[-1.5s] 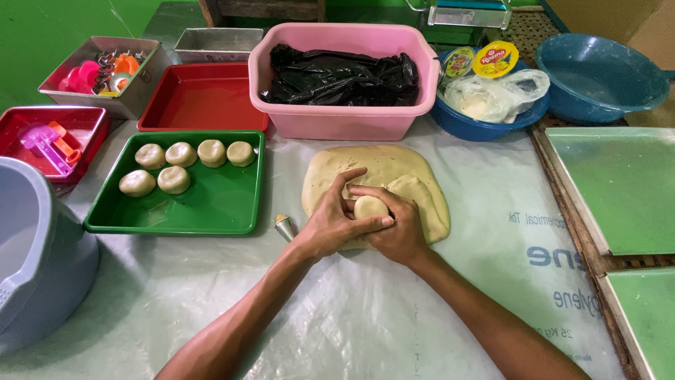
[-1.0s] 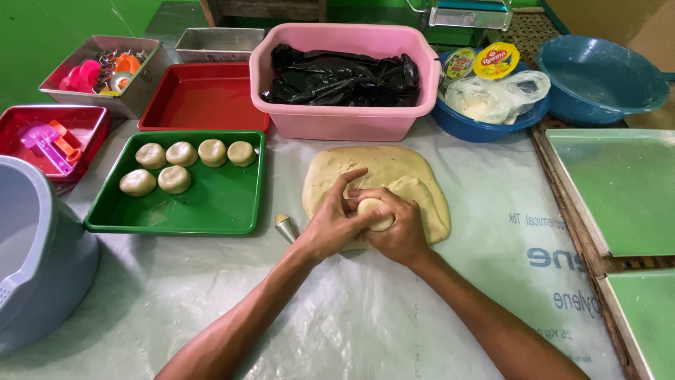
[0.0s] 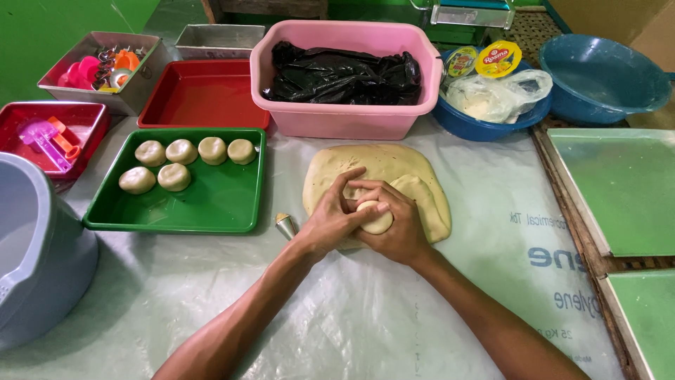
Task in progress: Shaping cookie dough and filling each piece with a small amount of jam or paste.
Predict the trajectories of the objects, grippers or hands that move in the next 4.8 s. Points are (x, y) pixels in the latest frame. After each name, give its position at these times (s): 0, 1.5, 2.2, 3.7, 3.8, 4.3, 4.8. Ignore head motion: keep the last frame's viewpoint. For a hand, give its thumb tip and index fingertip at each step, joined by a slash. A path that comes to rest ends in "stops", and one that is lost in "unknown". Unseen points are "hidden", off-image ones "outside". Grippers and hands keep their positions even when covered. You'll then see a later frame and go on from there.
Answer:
round dough ball: (376, 216) (384, 124) (194, 164) (203, 175) stops
left hand: (377, 209)/(359, 171) (353, 211)/(327, 162) (362, 223)/(340, 167) (294, 165)/(300, 160) (294, 167)/(300, 162) (315, 168)/(318, 165) (316, 164)/(324, 168)
right hand: (351, 222)/(355, 206) (382, 158)/(381, 105) (198, 180)/(181, 155) (312, 252)/(314, 226) (316, 248)/(317, 229) (317, 237)/(340, 234) (328, 218)/(341, 228)

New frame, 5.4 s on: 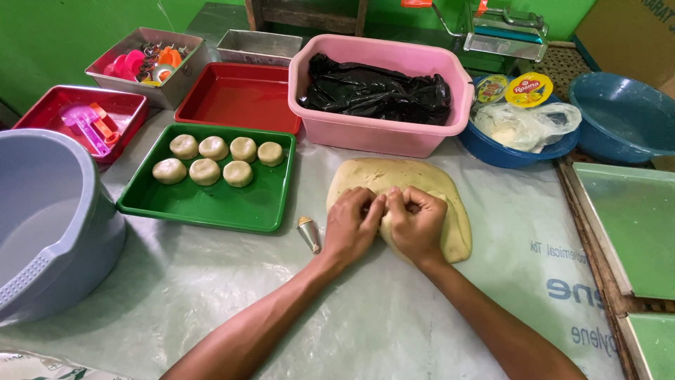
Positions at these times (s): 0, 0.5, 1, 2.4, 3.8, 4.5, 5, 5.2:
rough lump of dough: (392, 224) (387, 227) (380, 233) (415, 199) (428, 197) (450, 203) (380, 199) (378, 198)
left hand: (382, 196)/(378, 213) (378, 183)/(373, 218) (370, 183)/(378, 199) (402, 237)/(385, 219) (400, 238)/(397, 233) (397, 240)/(391, 239) (398, 209)/(385, 167) (403, 206)/(390, 180)
right hand: (397, 189)/(398, 218) (363, 216)/(379, 218) (358, 233)/(380, 229) (404, 177)/(411, 203) (406, 180)/(416, 205) (468, 156)/(465, 188) (410, 201)/(389, 182) (401, 209)/(387, 189)

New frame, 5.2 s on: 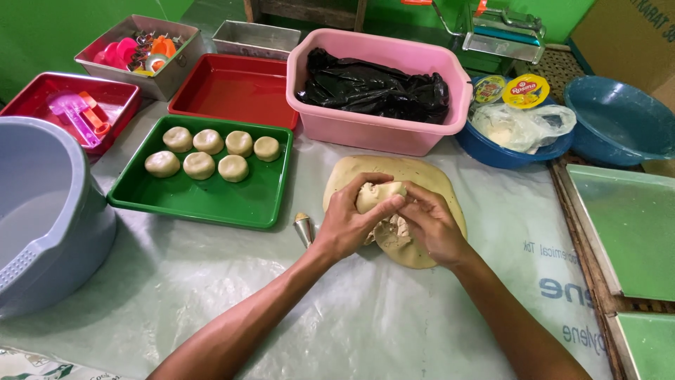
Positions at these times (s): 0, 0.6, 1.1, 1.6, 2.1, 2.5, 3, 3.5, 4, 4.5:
rough lump of dough: (380, 196) (357, 199) (364, 204) (361, 202) (364, 202) (372, 204) (381, 211) stops
left hand: (405, 205)/(392, 179) (379, 198)/(386, 197) (396, 196)/(382, 224) (384, 188)/(381, 214) (396, 198)/(397, 196) (403, 193)/(385, 225) (390, 227)/(375, 236) (393, 216)/(373, 233) (394, 219)/(377, 236) (401, 224)/(380, 234)
right hand: (403, 208)/(388, 188) (375, 219)/(386, 172) (405, 197)/(394, 194) (413, 195)/(396, 202) (426, 185)/(409, 184) (420, 187)/(405, 190) (380, 223)/(380, 203) (384, 206)/(384, 202) (382, 217)/(383, 202) (389, 206)/(387, 202)

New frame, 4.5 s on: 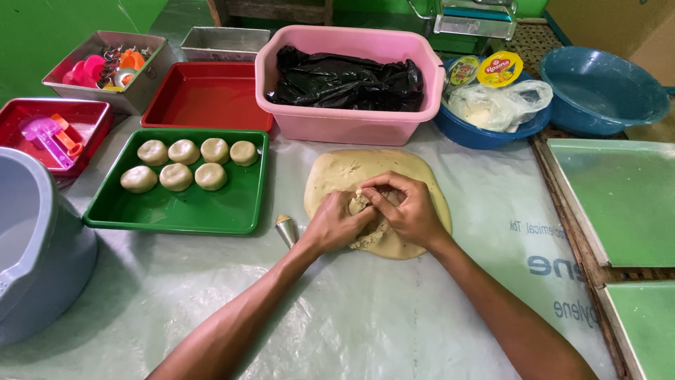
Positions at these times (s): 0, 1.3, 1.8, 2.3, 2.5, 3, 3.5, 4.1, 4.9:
rough lump of dough: (358, 204) (356, 212) (356, 212) (356, 212) (351, 205) (345, 213) (345, 216) (357, 216) (355, 211)
left hand: (378, 212)/(358, 225) (365, 177)/(369, 186) (367, 180)/(371, 218) (369, 187)/(371, 204) (364, 205)/(371, 196) (353, 178)/(362, 213) (348, 176)/(360, 220) (308, 169)/(363, 197) (339, 183)/(362, 174)
right hand: (364, 195)/(362, 192) (364, 212)/(357, 200) (371, 195)/(367, 189) (387, 181)/(373, 172) (389, 180)/(377, 166) (386, 196)/(379, 193) (384, 188)/(377, 177) (350, 197)/(346, 194) (355, 218)/(345, 200)

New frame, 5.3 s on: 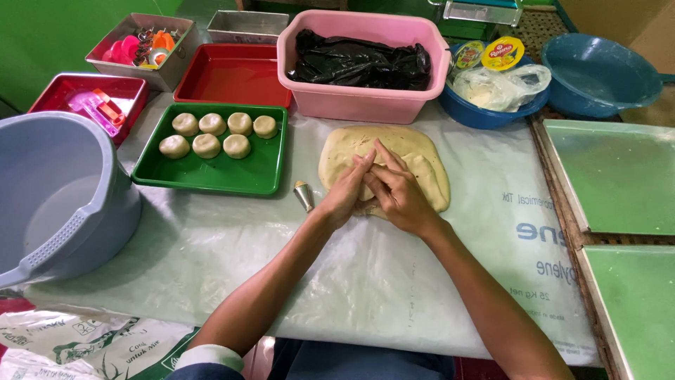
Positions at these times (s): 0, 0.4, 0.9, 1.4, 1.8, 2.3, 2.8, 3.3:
rough lump of dough: (367, 186) (364, 185) (361, 182) (358, 179) (352, 173) (355, 174) (358, 174) (374, 176)
left hand: (372, 151)/(382, 169) (369, 150)/(378, 184) (363, 149)/(372, 184) (364, 165)/(375, 164) (370, 167)/(365, 158) (369, 170)/(376, 163) (357, 164)/(365, 152) (371, 175)/(379, 151)
right hand: (365, 177)/(358, 171) (363, 177)/(364, 171) (379, 162)/(375, 162) (377, 170)/(380, 167) (383, 163)/(389, 165) (384, 180)/(389, 165) (378, 169)/(385, 151) (368, 184)/(369, 152)

